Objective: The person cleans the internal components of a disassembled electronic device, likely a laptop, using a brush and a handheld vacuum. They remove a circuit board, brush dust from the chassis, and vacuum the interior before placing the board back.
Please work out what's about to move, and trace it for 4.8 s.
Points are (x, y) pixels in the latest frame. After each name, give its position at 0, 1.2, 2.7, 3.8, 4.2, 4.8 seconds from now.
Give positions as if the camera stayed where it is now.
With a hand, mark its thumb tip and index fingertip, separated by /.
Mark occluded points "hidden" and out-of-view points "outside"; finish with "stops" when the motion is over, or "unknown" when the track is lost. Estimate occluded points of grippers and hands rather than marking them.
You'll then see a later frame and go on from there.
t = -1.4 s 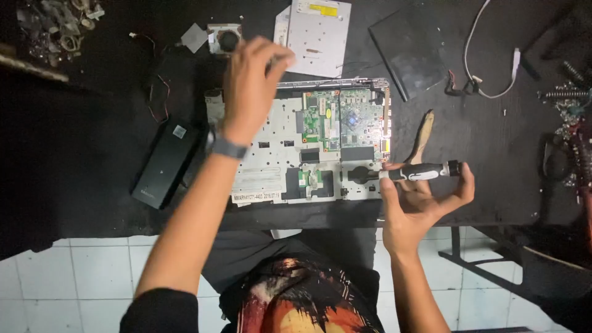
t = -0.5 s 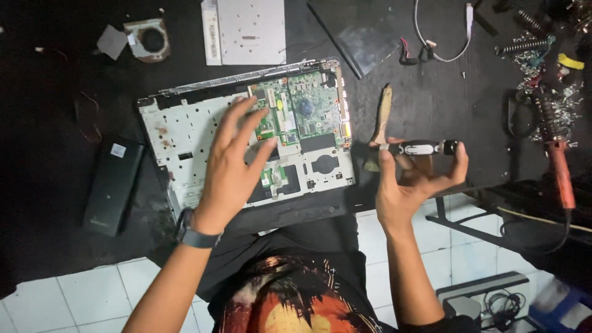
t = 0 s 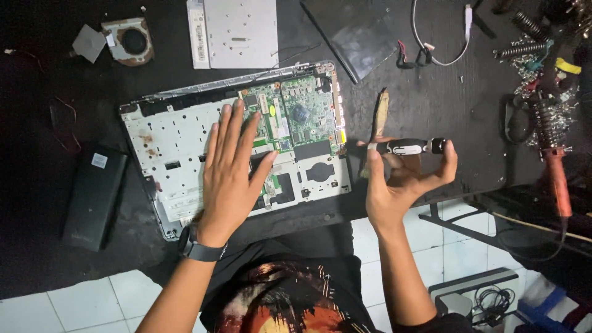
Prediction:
black and white screwdriver: (400, 147) (267, 69) (239, 73) (244, 76) (236, 82) (278, 76)
left hand: (276, 153)/(260, 116) (272, 154)/(252, 113) (273, 154)/(252, 114) (270, 154)/(255, 128) (268, 155)/(254, 135) (270, 154)/(256, 128)
right hand: (369, 150)/(446, 146) (256, 83)/(287, 52) (244, 88)/(245, 52) (236, 89)/(249, 54) (229, 92)/(238, 61) (264, 85)/(306, 59)

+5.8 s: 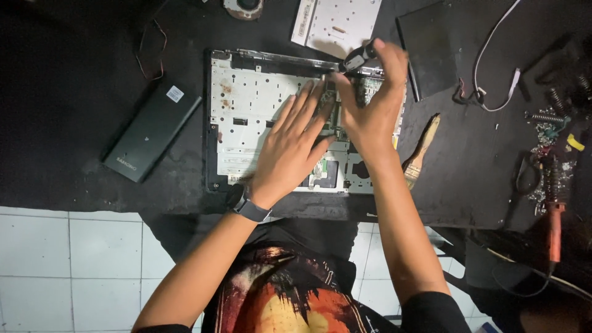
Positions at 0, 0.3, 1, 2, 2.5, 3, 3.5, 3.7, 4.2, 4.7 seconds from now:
black and white screwdriver: (353, 61) (357, 61) (466, 140) (525, 197) (527, 191) (488, 163) (465, 156) stops
wooden-handled brush: (421, 153) (421, 153) (421, 153) (421, 153) (421, 153) (421, 153) (421, 153) (457, 154) (457, 153) (504, 164)
green circuit board: (335, 111) (335, 111) (335, 111) (335, 111) (335, 111) (335, 111) (412, 113) (412, 115) (423, 117) (390, 119)
left hand: (335, 136)/(334, 96) (334, 138)/(333, 100) (342, 151)/(342, 134) (323, 12)/(329, 7) (333, 0)/outside (326, 127)/(317, 91) (331, 126)/(325, 93) (332, 123)/(325, 88) (357, 119)/(329, 87) (333, 120)/(317, 103)
right hand: (338, 68)/(379, 44) (336, 69)/(381, 46) (403, 145)/(504, 141) (477, 189)/(546, 209) (468, 186)/(544, 200) (450, 169)/(491, 146) (430, 166)/(439, 170) (415, 163)/(429, 166) (418, 160)/(430, 165) (457, 152)/(452, 145)

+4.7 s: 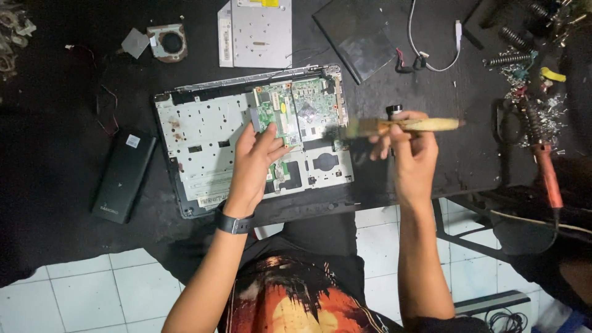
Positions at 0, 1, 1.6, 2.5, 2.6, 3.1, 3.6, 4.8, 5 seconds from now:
wooden-handled brush: (402, 125) (321, 96) (275, 94) (356, 110) (370, 100) (343, 102) (339, 97) (339, 97) (401, 80)
green circuit board: (298, 112) (296, 113) (282, 119) (300, 112) stops
left hand: (270, 126)/(262, 114) (226, 111)/(255, 117) (239, 106)/(264, 109) (268, 122)/(261, 113) stops
right hand: (395, 124)/(392, 117) (313, 93)/(324, 98) (271, 99)/(281, 98) (343, 113)/(352, 118) (360, 98)/(368, 108) (333, 95)/(341, 102) (331, 87)/(339, 101) (326, 95)/(339, 105) (388, 67)/(399, 84)

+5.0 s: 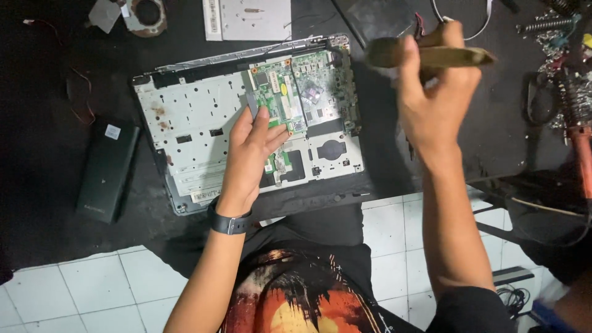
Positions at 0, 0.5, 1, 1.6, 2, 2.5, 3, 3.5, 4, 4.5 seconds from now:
wooden-handled brush: (428, 56) (392, 139) (359, 109) (354, 71) (354, 72) (335, 94) (311, 90) (327, 83) (384, 77) (408, 147)
green circuit board: (298, 93) (300, 90) (298, 91) (298, 95) (298, 94) (297, 94) (283, 100) (292, 98) (300, 92) (301, 94)
left hand: (264, 112)/(259, 93) (262, 110)/(254, 96) (264, 109)/(256, 95) (264, 112)/(258, 97) (263, 113)/(245, 101) (262, 112)/(259, 91) (236, 107)/(262, 91) (260, 111)/(247, 102) (260, 110)/(244, 104) (258, 110)/(253, 103)
right hand: (408, 38)/(420, 59) (375, 128)/(380, 141) (340, 99)/(340, 109) (335, 64)/(352, 72) (336, 69)/(350, 77) (318, 87)/(331, 99) (290, 82)/(309, 92) (314, 74)/(321, 86) (371, 66)/(385, 76) (394, 132)/(404, 137)

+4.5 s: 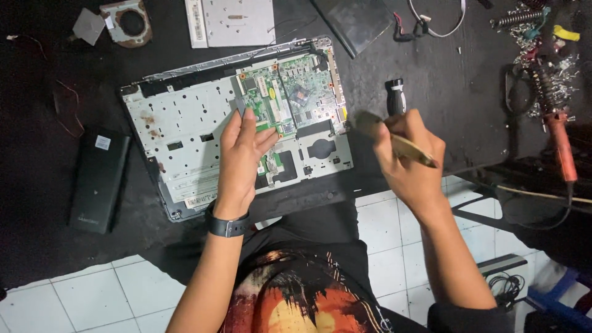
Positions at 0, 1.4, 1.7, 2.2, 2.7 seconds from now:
wooden-handled brush: (396, 142) (366, 90) stops
left hand: (247, 113)/(243, 106) (248, 114)/(234, 103) (245, 113)/(244, 107) (248, 113)/(232, 107) (266, 115)/(262, 101)
right hand: (380, 128)/(390, 132) (345, 238)/(353, 225) (330, 233)/(343, 202) (342, 253)/(349, 233) (331, 235)/(349, 230)

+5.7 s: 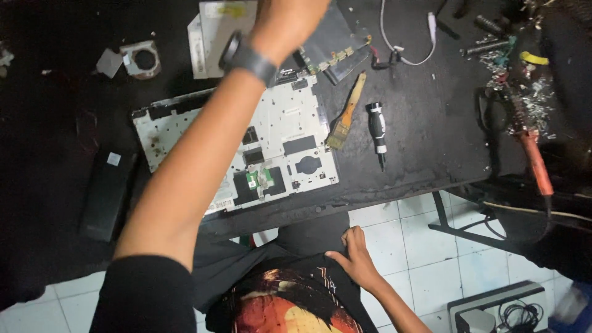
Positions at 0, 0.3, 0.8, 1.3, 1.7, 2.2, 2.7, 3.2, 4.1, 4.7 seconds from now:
wooden-handled brush: (347, 113) (347, 113) (347, 113) (347, 113) (347, 113) (353, 99) (291, 153) (185, 180) (147, 153) (199, 222)
green circuit board: (328, 44) (327, 31) stops
left hand: outside (252, 197)/(266, 184) (194, 288)/(169, 293) (197, 285)/(171, 289) (194, 282)/(172, 291) (196, 283)/(173, 288) (197, 284)/(172, 289) (194, 287)/(170, 293) stops
right hand: (327, 251)/(342, 247) (330, 252)/(344, 246) (334, 252)/(349, 249) (344, 261)/(359, 259) (339, 248)/(347, 253) (331, 111)/(352, 115) (271, 166)/(272, 155) (176, 185)/(161, 183) (136, 162)/(136, 167) (203, 221)/(177, 218)

